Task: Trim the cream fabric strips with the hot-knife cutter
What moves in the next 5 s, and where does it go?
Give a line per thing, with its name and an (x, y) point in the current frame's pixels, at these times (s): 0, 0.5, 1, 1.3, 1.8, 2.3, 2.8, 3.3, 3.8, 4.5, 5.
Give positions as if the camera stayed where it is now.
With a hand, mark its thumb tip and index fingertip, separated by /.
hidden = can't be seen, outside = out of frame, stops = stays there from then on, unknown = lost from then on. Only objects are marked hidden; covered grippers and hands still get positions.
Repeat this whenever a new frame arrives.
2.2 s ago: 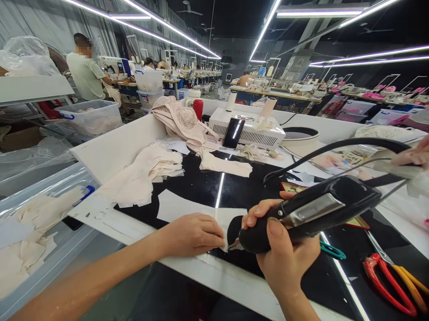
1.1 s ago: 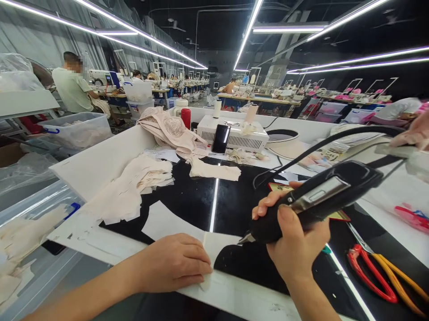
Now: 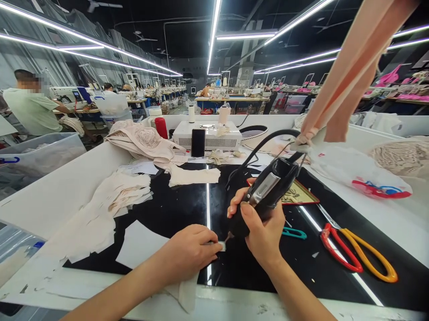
black hot-knife cutter: (263, 194) (264, 196) (263, 196) (263, 197) (262, 197) (263, 199) (267, 208) (267, 210) (266, 204) (272, 210) (266, 213)
left hand: (217, 254)/(222, 250) (218, 248)/(217, 246) (217, 248)/(217, 249) (217, 249)/(217, 250) (220, 252)/(216, 254) (220, 252)/(216, 255) (219, 253)/(216, 255) (213, 252)/(215, 259) stops
right hand: (238, 200)/(249, 184) (239, 199)/(250, 187) (238, 200)/(248, 187) (238, 202)/(249, 187) (235, 202)/(247, 188) (238, 206)/(247, 190) (237, 216)/(249, 198) (239, 217)/(251, 198) (241, 208)/(253, 192) (242, 216)/(253, 197) (236, 220)/(250, 202)

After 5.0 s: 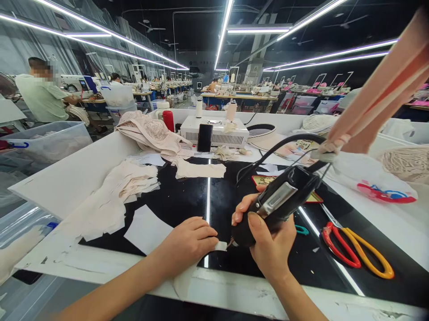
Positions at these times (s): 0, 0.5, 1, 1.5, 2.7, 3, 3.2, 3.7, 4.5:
black hot-knife cutter: (276, 203) (285, 204) (280, 201) (285, 202) (266, 199) (262, 198) (275, 200) (276, 205) (274, 209)
left hand: (215, 242)/(218, 245) (209, 246)/(213, 249) (206, 247)/(211, 253) (197, 255)/(207, 264) (199, 255)/(213, 257) (201, 255)/(212, 256) (200, 256)/(212, 258) (194, 258)/(211, 259) (195, 258)/(211, 260)
right hand: (246, 208)/(259, 192) (248, 212)/(262, 194) (247, 207)/(259, 189) (246, 210)/(260, 192) (234, 205)/(248, 189) (231, 205)/(244, 190) (240, 206)/(254, 191) (241, 211)/(253, 193) (241, 216)/(253, 197)

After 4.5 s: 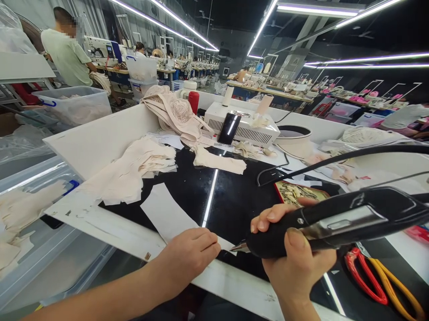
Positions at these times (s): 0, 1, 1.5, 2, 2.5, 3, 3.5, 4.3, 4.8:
black hot-knife cutter: (337, 224) (344, 233) (345, 232) (346, 238) (343, 224) (300, 200) (300, 200) (312, 207) (305, 202)
cream fabric strip: (188, 233) (194, 221) (198, 215) (198, 217) (197, 217) (197, 218) (196, 218) (194, 217) (192, 217)
left hand: (205, 245)/(221, 252) (201, 235)/(217, 239) (208, 230)/(217, 238) (217, 273)/(228, 241) (218, 283)/(227, 245) (222, 283)/(227, 246) (222, 282)/(227, 246) (216, 282)/(225, 245) (214, 278)/(224, 244)
right hand: (285, 221)/(301, 203) (278, 221)/(307, 207) (278, 221)/(309, 212) (275, 227)/(304, 216) (288, 213)/(316, 202) (259, 196)/(281, 184) (258, 196)/(281, 185) (265, 204)/(287, 192) (259, 200)/(283, 186)

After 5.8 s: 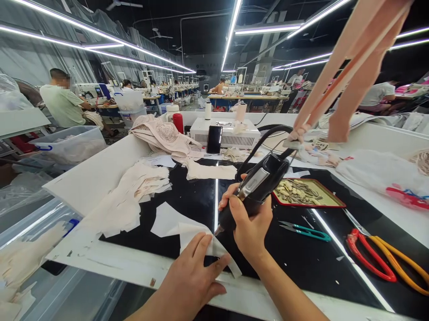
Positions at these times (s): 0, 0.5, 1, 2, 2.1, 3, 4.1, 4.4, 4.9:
black hot-knife cutter: (255, 189) (250, 185) (287, 195) (313, 209) (314, 208) (321, 212) (294, 195) (284, 192) (288, 194)
cream fabric strip: (192, 230) (193, 230) (198, 238) (217, 240) (217, 240) (216, 238) (218, 239) stops
left hand: (222, 293)/(230, 254) (224, 298)/(230, 256) (187, 236)/(201, 238) (233, 258)/(237, 267) (239, 260)/(242, 267) (234, 259)/(241, 258) (231, 258)/(238, 257) (231, 261)/(239, 258) (229, 264)/(231, 250)
right hand: (227, 195)/(239, 191) (224, 193)/(236, 189) (253, 203)/(264, 187) (275, 216)/(287, 197) (274, 216)/(286, 198) (278, 220)/(288, 199) (261, 199)/(274, 186) (253, 197)/(266, 183) (254, 200)/(268, 187)

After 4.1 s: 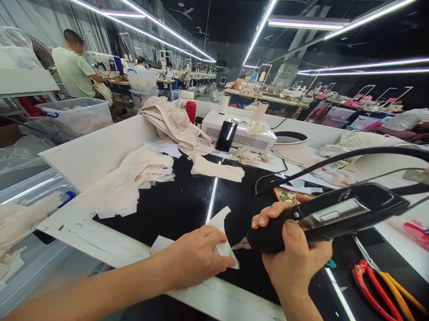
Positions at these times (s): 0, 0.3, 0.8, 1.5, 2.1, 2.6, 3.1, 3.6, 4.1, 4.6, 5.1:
black hot-knife cutter: (325, 218) (311, 211) (317, 216) (302, 203) (297, 204) (297, 205) (299, 205) (299, 205) (288, 197) (279, 190) (274, 184)
cream fabric strip: (214, 241) (214, 241) (216, 243) (216, 244) (215, 266) (213, 261) stops
left hand: (226, 263)/(233, 263) (225, 266)/(234, 265) (223, 269)/(227, 254) (222, 268)/(228, 254) (219, 251)/(219, 248) (202, 226)/(219, 235) (197, 226)/(214, 236) (201, 235)/(221, 243) (202, 237)/(222, 244) (202, 237)/(221, 245) (198, 235)/(221, 243)
right hand: (281, 214)/(298, 201) (270, 208)/(287, 196) (271, 213)/(289, 200) (263, 201)/(280, 190) (261, 204)/(276, 191) (259, 204)/(276, 191) (260, 205)/(275, 192) (258, 204)/(274, 191) (252, 197)/(269, 188) (248, 190)/(264, 180) (243, 185)/(259, 175)

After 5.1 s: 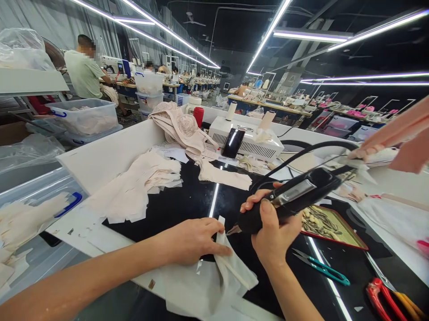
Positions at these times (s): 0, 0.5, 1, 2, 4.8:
black hot-knife cutter: (292, 197) (327, 200) (357, 215) stops
cream fabric strip: (223, 272) (226, 263) (234, 245) (219, 197) (192, 261)
left hand: (207, 244)/(230, 253) (233, 255)/(233, 248) (229, 237)/(227, 238) (209, 177)/(202, 177) (205, 253)/(204, 242)
right hand: (260, 196)/(275, 187) (305, 203)/(314, 195) unknown

